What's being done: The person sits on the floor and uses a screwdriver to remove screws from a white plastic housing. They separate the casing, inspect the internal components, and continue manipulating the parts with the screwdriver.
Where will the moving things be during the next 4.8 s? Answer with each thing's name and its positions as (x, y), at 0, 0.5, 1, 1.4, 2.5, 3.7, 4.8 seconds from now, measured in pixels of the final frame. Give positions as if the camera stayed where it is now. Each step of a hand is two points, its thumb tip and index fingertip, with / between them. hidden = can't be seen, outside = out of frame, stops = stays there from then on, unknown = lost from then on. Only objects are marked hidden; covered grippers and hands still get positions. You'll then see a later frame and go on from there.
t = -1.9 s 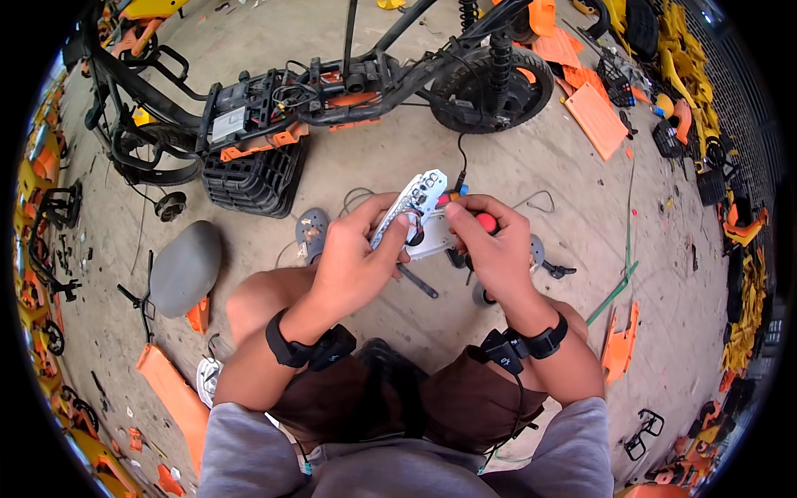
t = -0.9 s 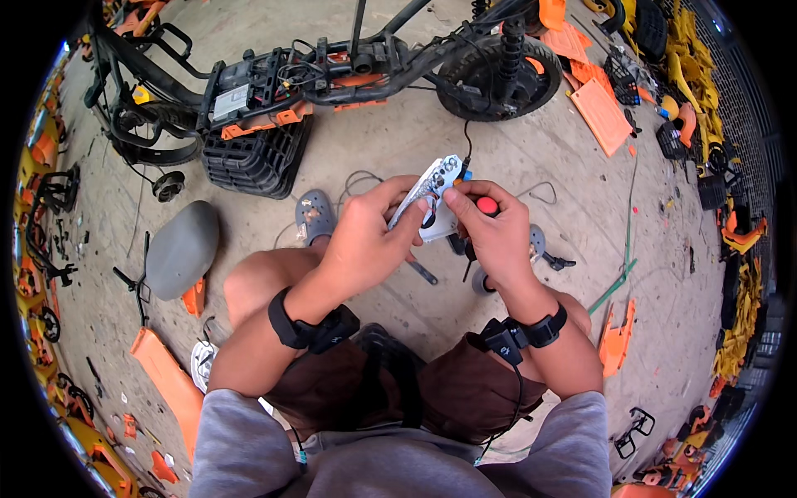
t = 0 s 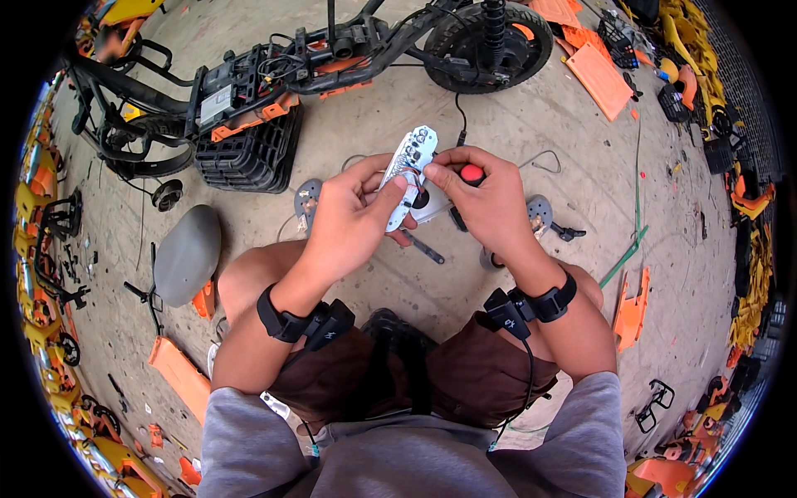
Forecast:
white plastic housing: (430, 202) (427, 195) (427, 197) (427, 201) (432, 210) (443, 193) (449, 198)
black and red screwdriver: (471, 177) (492, 192) (460, 209) (480, 198) (484, 186) (617, 162) (554, 169)
left hand: (405, 177)/(410, 164) (396, 175)/(401, 161) (402, 180)/(406, 167) (408, 184)/(410, 169) (417, 195)/(423, 174) (411, 179)/(415, 173) (415, 183)/(419, 179)
right hand: (431, 170)/(436, 166) (457, 185)/(460, 177) (441, 209)/(452, 202) (450, 188)/(454, 175) (440, 182)/(447, 175) (662, 164)/(676, 131) (615, 180)/(639, 140)

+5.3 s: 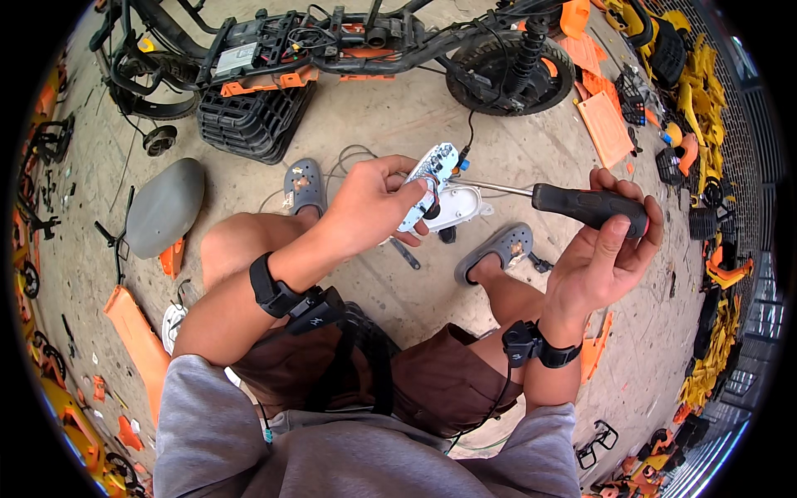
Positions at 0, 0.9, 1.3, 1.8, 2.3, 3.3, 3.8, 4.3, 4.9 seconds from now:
LED circuit board with clear lens: (430, 177) (425, 178) (416, 160) (403, 145) (399, 138) (406, 137) (399, 135) stops
white plastic housing: (453, 205) (450, 205) (446, 184) (441, 160) (438, 151) (442, 152) (437, 150) stops
black and red screwdriver: (568, 202) (553, 202) (553, 182) (544, 174) (544, 173) (547, 177) (538, 178) (541, 179) (533, 180)
left hand: (427, 184)/(428, 182) (427, 180)/(427, 176) (416, 167)/(417, 154) (408, 159)/(405, 134) (405, 161)/(400, 130) (411, 166)/(403, 128) (409, 170)/(399, 128) stops
right hand: (620, 222)/(647, 194) (606, 222)/(633, 190) (609, 209)/(636, 172) (606, 205)/(619, 166) (602, 200)/(622, 163) (596, 192)/(609, 165) (581, 191)/(601, 166) (581, 194)/(599, 166) (575, 191)/(585, 170)

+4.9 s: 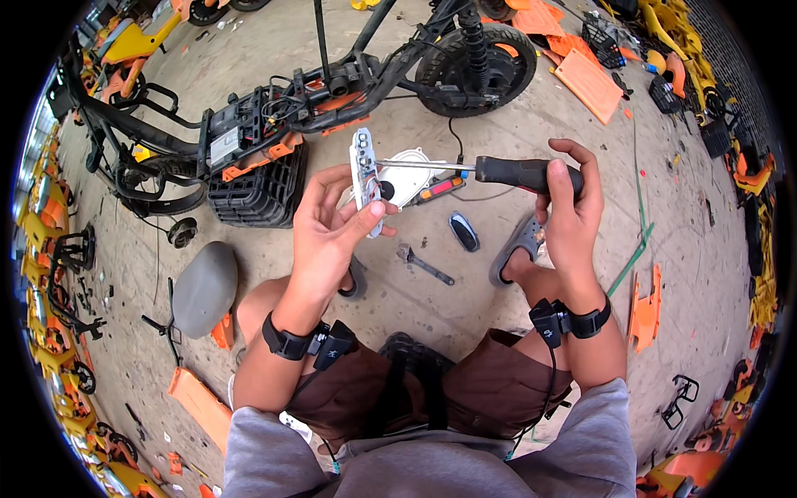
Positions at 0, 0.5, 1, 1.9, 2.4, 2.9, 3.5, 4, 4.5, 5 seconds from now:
LED circuit board with clear lens: (365, 177) (366, 174) (363, 176) (360, 177) (364, 178) (363, 178) (346, 173) (327, 176) (317, 186) (317, 198)
white plastic housing: (403, 178) (403, 175) (399, 178) (399, 179) (403, 179) (401, 180) (389, 178) (364, 172) (354, 184) (356, 201)
black and red screwdriver: (506, 172) (505, 171) (502, 171) (497, 173) (502, 171) (500, 173) (487, 168) (486, 161) (471, 173) (457, 184)
left hand: (381, 205)/(364, 170) (380, 203)/(363, 168) (378, 204)/(361, 170) (377, 205)/(361, 172) (380, 203)/(365, 171) (378, 206)/(361, 173) (350, 196)/(333, 163) (329, 179)/(319, 150) (320, 181)/(315, 155) (322, 183)/(328, 177)
right hand: (547, 167)/(555, 142) (547, 166)/(555, 141) (541, 171)/(550, 140) (541, 172)/(549, 141) (543, 171)/(550, 144) (533, 177)/(545, 149) (511, 171)/(522, 151) (484, 169)/(511, 146) (469, 184)/(493, 154) (462, 196)/(483, 151)

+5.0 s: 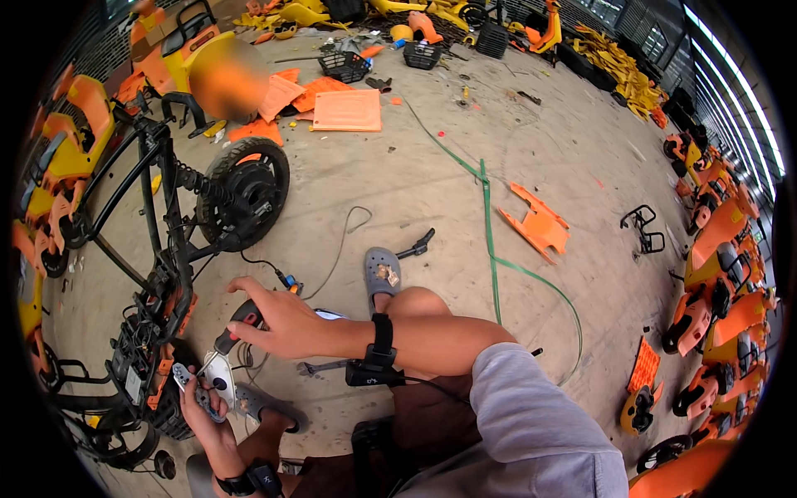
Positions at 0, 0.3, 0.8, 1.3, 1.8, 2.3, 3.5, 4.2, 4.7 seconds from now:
right hand: (242, 335)/(236, 291) (237, 339)/(228, 290) (237, 338)/(226, 289) (242, 340)/(225, 290) (242, 337)/(231, 292) (241, 340)/(234, 301) (246, 328)/(244, 294) (252, 306)/(252, 276) (251, 300)/(250, 281)

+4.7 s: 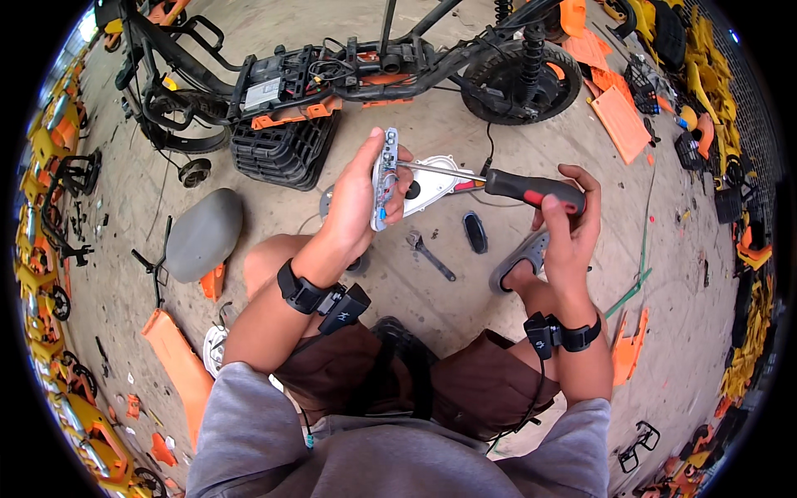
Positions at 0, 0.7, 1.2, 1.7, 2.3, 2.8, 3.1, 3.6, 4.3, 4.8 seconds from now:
LED circuit board with clear lens: (385, 178) (388, 182) (389, 176) (438, 203) (447, 211) (448, 208) (445, 215) (412, 164) (421, 180) (410, 170)
white plastic housing: (428, 183) (437, 191) (445, 198) (472, 208) (477, 215) (478, 215) (470, 223) (426, 197) (442, 199) (428, 183)
black and red screwdriver: (516, 187) (565, 194) (498, 208) (514, 204) (515, 202) (524, 208) (513, 218) (484, 223) (469, 226) (480, 225)
left hand: (375, 132)/(409, 159) (380, 134)/(413, 160) (376, 132)/(416, 152) (448, 228)/(456, 176) (452, 241)/(465, 185) (456, 241)/(470, 182) (452, 253)/(459, 198) (425, 185)/(441, 185) (451, 226)/(441, 159) (429, 208)/(436, 154)
right hand: (555, 185)/(559, 169) (590, 177)/(593, 170) (475, 208)/(476, 193) (486, 209)/(487, 200) (486, 213)/(483, 201) (497, 209)/(492, 201) (501, 195)/(489, 196) (449, 225)/(454, 205) (444, 229)/(452, 207) (449, 230)/(453, 213)

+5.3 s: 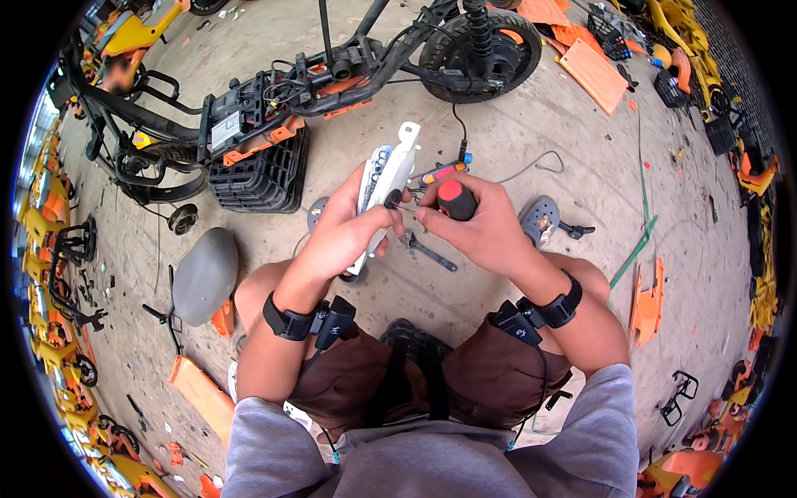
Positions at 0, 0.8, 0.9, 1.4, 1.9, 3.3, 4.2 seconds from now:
LED circuit board with clear lens: (372, 178) (404, 204) (417, 201) (416, 198) (418, 203) (407, 197) (410, 197)
white plastic housing: (390, 187) (434, 185) (449, 181) (448, 181) (452, 182) (439, 195) (438, 197)
black and red screwdriver: (457, 200) (469, 196) (478, 195) (484, 195) stops
left hand: (393, 215)/(397, 165) (417, 231)/(420, 170) (423, 229)/(422, 168) (424, 231)/(416, 175) (425, 236)/(421, 176) (414, 211)/(405, 163) (419, 219)/(410, 161)
right hand: (423, 216)/(429, 208) (425, 216)/(427, 188) (433, 220)/(431, 183) (439, 222)/(429, 163) (445, 225)/(430, 163) (441, 225)/(433, 163) (438, 223)/(431, 163)

